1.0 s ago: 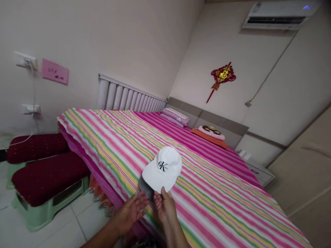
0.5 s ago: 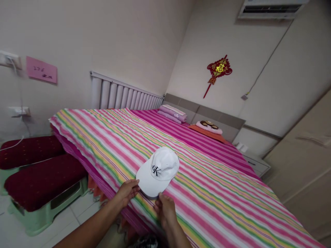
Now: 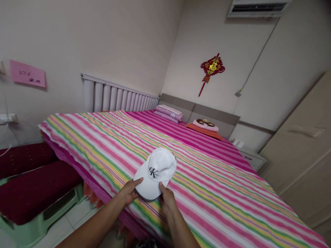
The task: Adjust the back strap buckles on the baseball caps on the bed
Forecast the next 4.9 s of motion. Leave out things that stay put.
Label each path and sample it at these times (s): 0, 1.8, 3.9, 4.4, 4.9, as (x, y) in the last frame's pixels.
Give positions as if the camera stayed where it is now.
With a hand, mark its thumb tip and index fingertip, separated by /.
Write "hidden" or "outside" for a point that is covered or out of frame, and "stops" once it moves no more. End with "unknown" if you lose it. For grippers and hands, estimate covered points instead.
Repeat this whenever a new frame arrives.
white CK baseball cap: (156, 173) (155, 172) (152, 171) (157, 172) (191, 175)
left hand: (144, 178)/(144, 178) outside (145, 162)/(147, 169) (149, 164)/(153, 174) (179, 166)/(182, 168)

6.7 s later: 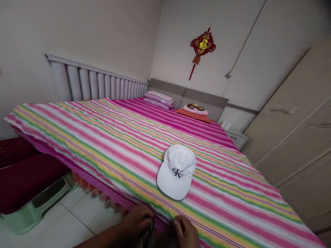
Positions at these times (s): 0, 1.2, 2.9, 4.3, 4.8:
white CK baseball cap: (177, 171) (158, 159) (135, 152) (163, 174) (172, 218)
left hand: (151, 220)/(153, 220) (143, 160)/(148, 158) (117, 164)/(112, 172) (146, 208)/(151, 191) (146, 196)/(156, 188)
right hand: (175, 220)/(174, 222) (171, 178)/(169, 173) (175, 187)/(175, 185) (193, 181)/(180, 176) (205, 205)/(198, 188)

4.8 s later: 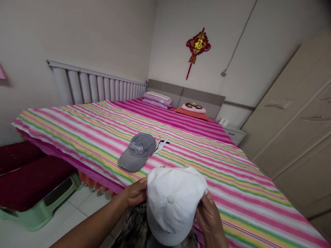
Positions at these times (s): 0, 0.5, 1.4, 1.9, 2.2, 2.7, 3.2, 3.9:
white CK baseball cap: (174, 203) (177, 212) (170, 238) (164, 242) (160, 242) (156, 247) outside (158, 247)
left hand: (151, 185)/(159, 179) (159, 179)/(165, 175) (165, 194)/(167, 193) (169, 196)/(171, 195) (166, 193)/(170, 193) (162, 193)/(167, 198) (164, 197)/(168, 199) (168, 197)/(170, 197)
right hand: (202, 189)/(196, 177) (196, 230)/(184, 206) (217, 237)/(213, 240) (208, 205)/(199, 207) (199, 202)/(192, 207) (184, 205)/(191, 226) (182, 206)/(189, 226) (183, 206)/(188, 221)

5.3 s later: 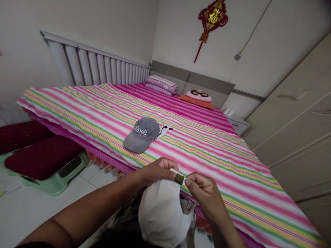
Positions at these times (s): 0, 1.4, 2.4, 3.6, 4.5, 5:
white CK baseball cap: (163, 214) (164, 215) (164, 214) (164, 213) (161, 214) (175, 220)
left hand: (179, 176)/(176, 176) (182, 175)/(180, 174) (181, 174)/(180, 171) (180, 176)/(180, 170) (175, 176)/(180, 172) (176, 185)/(187, 179)
right hand: (185, 178)/(187, 188) (187, 177)/(189, 185) (186, 176)/(189, 182) (186, 179)/(189, 186) (187, 182)/(187, 193) (188, 184)/(193, 192)

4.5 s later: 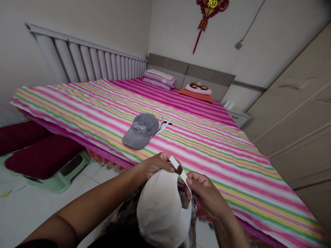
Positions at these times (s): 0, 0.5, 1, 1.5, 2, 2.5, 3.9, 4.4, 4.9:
white CK baseball cap: (162, 209) (176, 214) (177, 215) (178, 214) (178, 214) (179, 216) stops
left hand: (174, 171)/(180, 166) (176, 180)/(187, 173) (183, 171)/(188, 175) (181, 173)/(182, 178) (185, 174)/(183, 177) (184, 177)/(186, 173) (185, 170)/(183, 182) (189, 185)/(186, 185) (189, 180)/(187, 181)
right hand: (187, 176)/(187, 187) (188, 178)/(193, 186) (191, 181)/(194, 188) (200, 177)/(198, 200) (192, 182)/(195, 193) (194, 181)/(196, 190) (188, 184)/(192, 193) (186, 185)/(194, 194) (197, 175)/(200, 190)

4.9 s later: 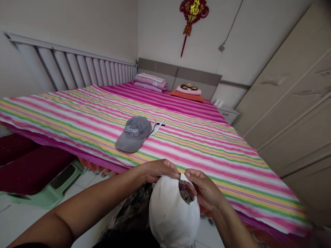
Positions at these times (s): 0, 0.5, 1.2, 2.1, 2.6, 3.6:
left hand: (179, 176)/(178, 178) (176, 169)/(181, 176) (168, 177)/(179, 180) (179, 180)/(180, 182) stops
right hand: (186, 171)/(190, 185) (185, 174)/(187, 184) (186, 173)/(191, 181) (187, 178)/(193, 185) (188, 175)/(193, 184) (185, 172)/(191, 183)

